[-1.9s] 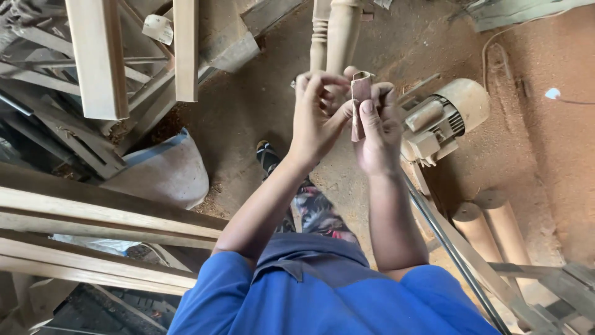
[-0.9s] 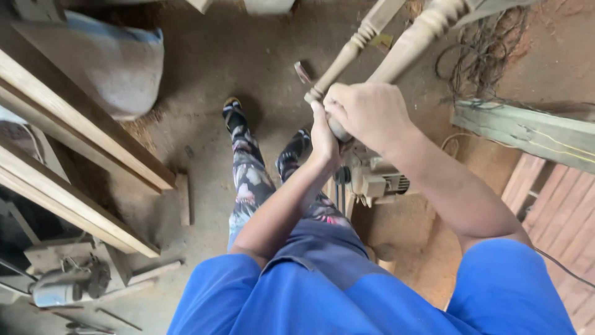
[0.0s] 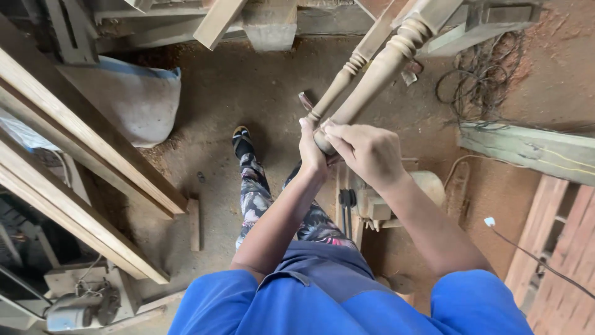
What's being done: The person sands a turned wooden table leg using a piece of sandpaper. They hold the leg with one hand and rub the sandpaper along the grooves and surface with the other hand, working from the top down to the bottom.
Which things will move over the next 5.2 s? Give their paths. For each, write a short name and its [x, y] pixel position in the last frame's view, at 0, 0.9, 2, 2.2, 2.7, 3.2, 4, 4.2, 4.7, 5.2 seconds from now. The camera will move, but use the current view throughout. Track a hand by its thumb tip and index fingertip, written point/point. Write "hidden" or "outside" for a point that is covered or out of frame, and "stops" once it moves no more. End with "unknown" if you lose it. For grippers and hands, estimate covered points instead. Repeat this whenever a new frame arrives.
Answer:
folded reddish-pink sandpaper: [331, 129] hidden [344, 131] [339, 136] [361, 157] [361, 172] [356, 178] [364, 176] [344, 136] [346, 137]
left hand: [304, 114]/[333, 125] [315, 121]/[329, 134] [341, 124]/[335, 124] [353, 146]/[336, 114] [352, 160]/[353, 164] [364, 176]/[361, 161] [353, 170]/[352, 162] [348, 179]/[335, 174] [305, 119]/[336, 120] [321, 119]/[326, 130]
right hand: [327, 133]/[334, 133] [320, 128]/[326, 124] [363, 123]/[357, 122] [345, 129]/[343, 125] [354, 144]/[365, 141] [359, 154]/[363, 159] [370, 162]/[376, 148] [351, 184]/[352, 165] [330, 133]/[342, 130] [329, 134]/[348, 143]

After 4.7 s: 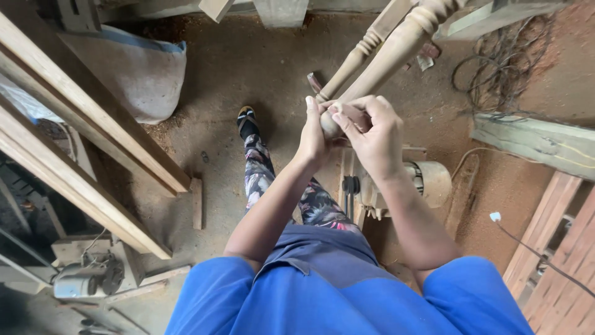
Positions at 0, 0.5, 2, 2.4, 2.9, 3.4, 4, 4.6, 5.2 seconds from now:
left hand: [309, 96]/[342, 99] [326, 97]/[331, 110] [313, 90]/[335, 109] [310, 93]/[330, 103] [308, 95]/[320, 106] [307, 92]/[319, 105] [321, 104]/[311, 98] [374, 133]/[347, 104] [365, 124]/[358, 111]
right hand: [335, 111]/[347, 108] [334, 112]/[354, 122] [341, 110]/[359, 125] [336, 112]/[395, 94] [331, 107]/[390, 83] [328, 97]/[364, 74] [325, 102]/[363, 80] [394, 61]/[391, 59] [373, 48]/[395, 58]

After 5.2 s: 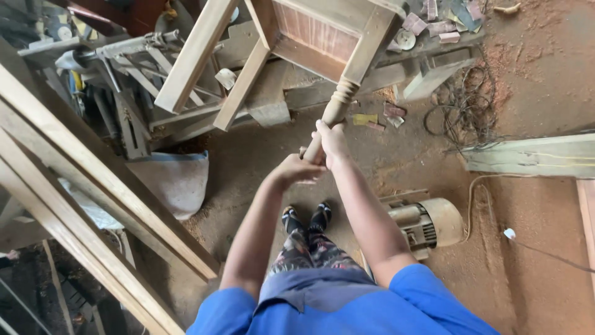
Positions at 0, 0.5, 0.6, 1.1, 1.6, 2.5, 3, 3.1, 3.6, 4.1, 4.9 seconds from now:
folded reddish-pink sandpaper: [310, 155] [308, 157] [306, 155] [314, 156] [306, 151] [313, 154] [322, 161] [319, 161] [310, 159] [303, 149] [311, 153]
left hand: [330, 165]/[324, 159] [328, 179]/[304, 161] [324, 172]/[302, 165] [331, 170]/[298, 137] [326, 165]/[322, 167] [338, 168]/[303, 153] [313, 158]/[298, 137] [322, 175]/[304, 141] [334, 174]/[322, 173] [324, 169]/[329, 162] [332, 171]/[327, 165]

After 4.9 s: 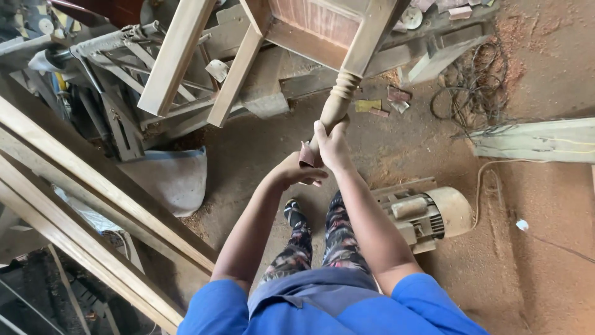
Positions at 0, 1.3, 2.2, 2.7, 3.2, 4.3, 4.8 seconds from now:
folded reddish-pink sandpaper: [307, 156] [312, 166] [321, 164] [300, 152] hidden [350, 169] [312, 145]
left hand: [329, 176]/[324, 168] [324, 187]/[289, 149] [302, 159]/[290, 140] [333, 162]/[327, 169] [316, 213]/[302, 199] [308, 135]/[359, 123] [322, 91]/[339, 97]
right hand: [317, 117]/[341, 110] [320, 117]/[344, 108] [319, 117]/[331, 114] [308, 113]/[324, 115] [332, 185]/[334, 176] [342, 165]/[355, 174] [297, 154]/[325, 146]

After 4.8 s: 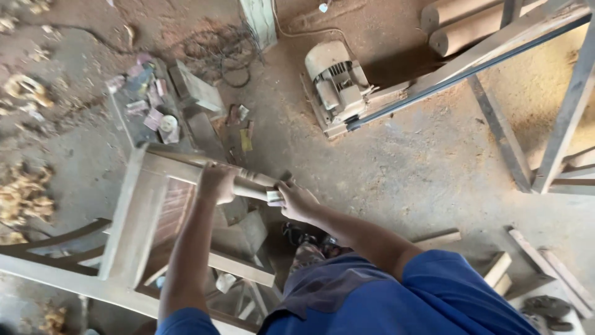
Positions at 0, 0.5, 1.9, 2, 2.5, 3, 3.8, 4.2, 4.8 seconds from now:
folded reddish-pink sandpaper: [275, 197] [267, 177] [267, 163] [265, 162] [290, 125] [285, 119] [267, 172] [267, 176] [273, 158]
left hand: [233, 193]/[236, 179] [221, 176]/[221, 162] [222, 169]/[221, 157] [221, 167]/[220, 158] [270, 158]/[272, 160] [282, 157]/[281, 163] [275, 203]/[281, 166] stops
right hand: [284, 208]/[274, 187] [265, 190]/[267, 165] [266, 180]/[267, 180] [268, 179]/[263, 170] [289, 135]/[292, 114] [280, 131]/[299, 131] [276, 181]/[267, 166] [274, 185]/[262, 162] [287, 173]/[265, 169]

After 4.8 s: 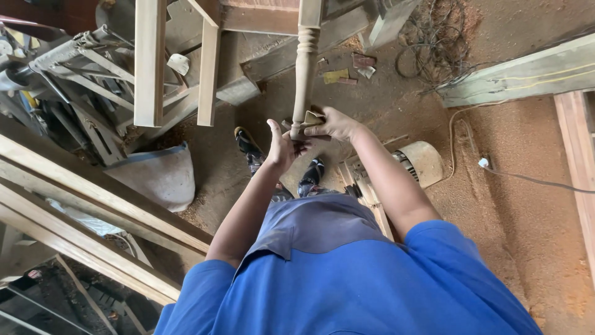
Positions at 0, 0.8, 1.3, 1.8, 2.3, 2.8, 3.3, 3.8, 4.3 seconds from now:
folded reddish-pink sandpaper: [313, 120] [297, 114] [300, 115] [300, 119] [312, 114] [319, 110] [368, 120] [308, 115] [288, 118]
left hand: [268, 119]/[307, 129] [277, 118]/[309, 134] [290, 116]/[305, 128] [286, 123]/[287, 128] [270, 119]/[289, 123] [283, 116]/[303, 121] [310, 122]/[311, 126] [312, 142]/[307, 144] [313, 141]/[307, 143]
right hand: [297, 137]/[301, 111] [287, 123]/[305, 115] [284, 125]/[305, 108] [285, 121]/[318, 104] [303, 124]/[303, 124] [308, 121]/[307, 125] [354, 124]/[356, 127] [294, 121]/[309, 117] [291, 126]/[300, 118]

